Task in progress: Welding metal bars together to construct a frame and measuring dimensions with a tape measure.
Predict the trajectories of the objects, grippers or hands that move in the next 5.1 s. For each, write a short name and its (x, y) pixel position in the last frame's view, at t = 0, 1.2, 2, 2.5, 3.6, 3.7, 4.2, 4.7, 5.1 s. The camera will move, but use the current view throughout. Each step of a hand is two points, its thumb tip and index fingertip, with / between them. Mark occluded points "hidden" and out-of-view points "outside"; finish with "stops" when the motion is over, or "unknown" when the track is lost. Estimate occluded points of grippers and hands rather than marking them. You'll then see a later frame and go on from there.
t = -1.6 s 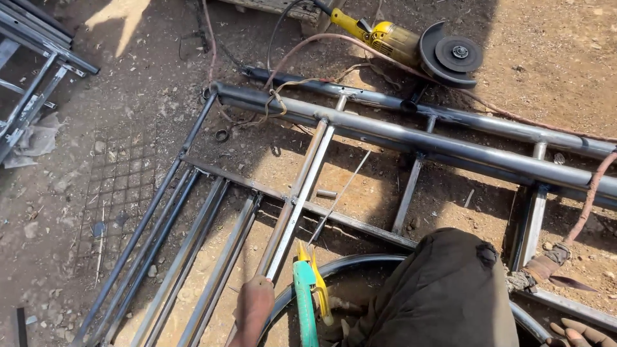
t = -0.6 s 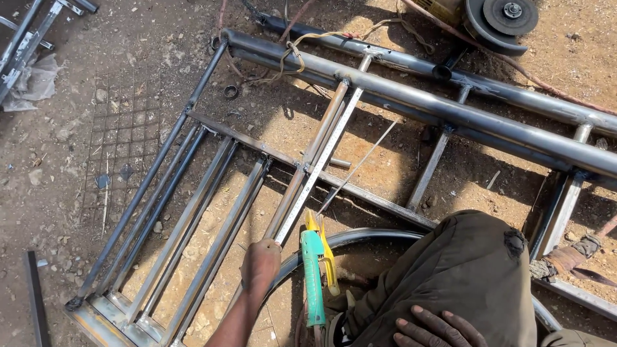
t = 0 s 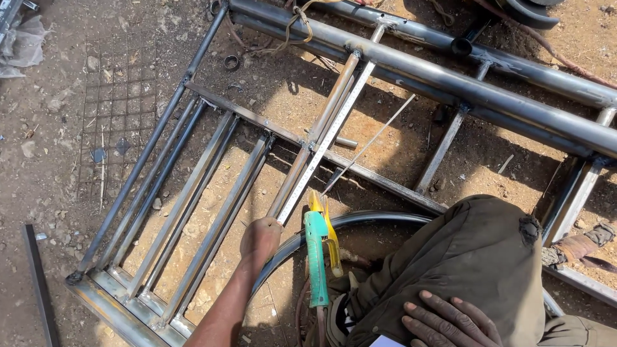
yellow tape measure: (273, 231) (267, 250) (268, 241) (263, 242) outside outside outside outside outside
long square steel bar: (439, 208) (439, 208) (439, 208) (439, 208) (439, 208) (439, 208) (514, 240) (507, 239) (500, 235)
left hand: (274, 229)/(284, 229) (277, 226)/(281, 229) (265, 224)/(259, 234) (281, 229)/(283, 230) outside outside (598, 279)/(606, 279) (594, 275)/(600, 279) (590, 270)/(590, 271)
right hand: (415, 335)/(403, 310) (415, 332)/(402, 314) (421, 343)/(410, 325) outside/(425, 340) outside outside outside outside outside

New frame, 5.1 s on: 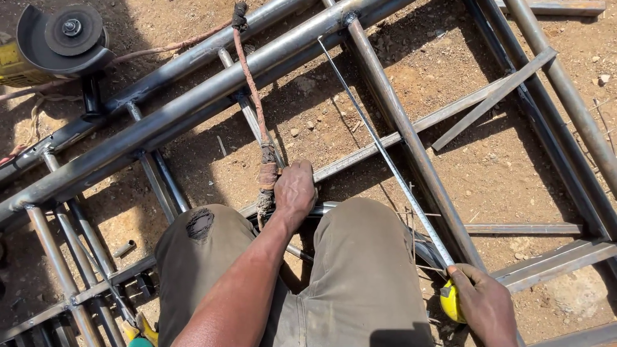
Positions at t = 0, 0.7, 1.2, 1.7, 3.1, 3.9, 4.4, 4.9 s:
yellow tape measure: (451, 301) (453, 302) (453, 302) (507, 285) (456, 183) stops
green and yellow electrode holder with welding rod: (141, 336) (141, 336) (141, 336) (141, 336) (141, 336) outside (97, 334) (30, 310)
long square steel bar: (253, 210) (251, 210) (251, 210) (253, 209) (251, 205) (247, 208) (240, 207) (237, 203)
left hand: (299, 180)/(306, 177) (301, 183)/(304, 181) (301, 187)/(304, 183) (302, 188)/(305, 183) (317, 187)/(303, 169) outside unknown
right hand: (453, 265)/(456, 267) (452, 267)/(452, 271) (450, 267)/(451, 272) (518, 243)/(496, 250) (332, 156)/(337, 160) (330, 160)/(343, 156) (322, 161)/(337, 161) (321, 159)/(332, 160)

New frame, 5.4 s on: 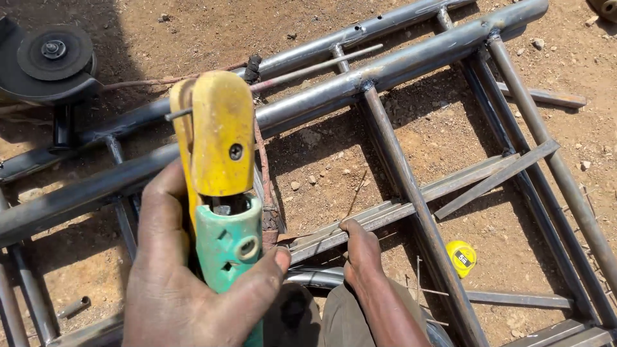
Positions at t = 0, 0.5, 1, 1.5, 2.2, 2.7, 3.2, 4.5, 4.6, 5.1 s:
green and yellow electrode holder with welding rod: (225, 217) (305, 214) (309, 236) (272, 268) (230, 299) (230, 299) (233, 298) (238, 296) (234, 293) (214, 266)
long square steel bar: (292, 254) (330, 236) (216, 279) (299, 244) (256, 265) (260, 265) (262, 266) (270, 263) (266, 264) (265, 266)
left hand: (278, 257)/(201, 160) (320, 246)/(268, 146) (314, 272)/(286, 172) (296, 304)/(262, 215) (233, 326)/(240, 285) (232, 326)/(246, 292) (235, 325)/(252, 289) (253, 304)/(251, 313) (244, 302)/(246, 307) (214, 271)/(235, 262)
right hand: (339, 228)/(344, 227) (343, 226)/(348, 229) (342, 221)/(347, 227) (340, 221)/(349, 223) (340, 217)/(346, 219) (345, 227)/(347, 221) (342, 241)/(349, 229) (352, 230)/(351, 226) (351, 221)/(353, 222) (354, 212)/(350, 212)

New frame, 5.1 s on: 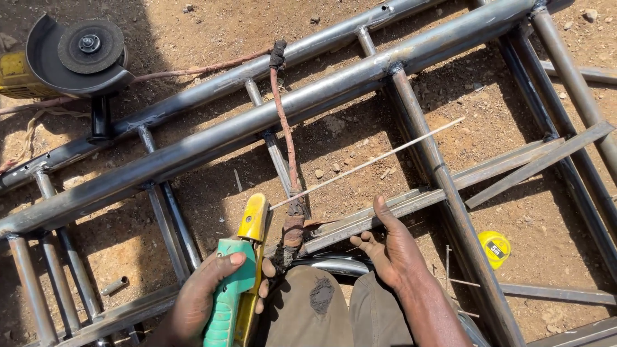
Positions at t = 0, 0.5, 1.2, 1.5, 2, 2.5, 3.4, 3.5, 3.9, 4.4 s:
green and yellow electrode holder with welding rod: (241, 253) (263, 184) (333, 234) (349, 241) (337, 234) (327, 227) (331, 211) (308, 212) (291, 215) (286, 210)
long square steel bar: (289, 254) (307, 242) (352, 222) (261, 258) (350, 221) (342, 225) (350, 218) (336, 227) (310, 239) (309, 240)
left hand: (242, 257)/(261, 248) (291, 199)/(254, 137) (344, 264)/(312, 168) (361, 266)/(324, 178) (369, 237)/(309, 164) (353, 230)/(305, 143) (354, 212)/(303, 131) (337, 209)/(283, 130) (317, 209)/(268, 140) (313, 203)/(269, 135)
right hand: (380, 201)/(375, 201) (371, 209)/(368, 210) (371, 208)/(366, 209) (368, 210)/(363, 212) (374, 209)/(370, 208) stops

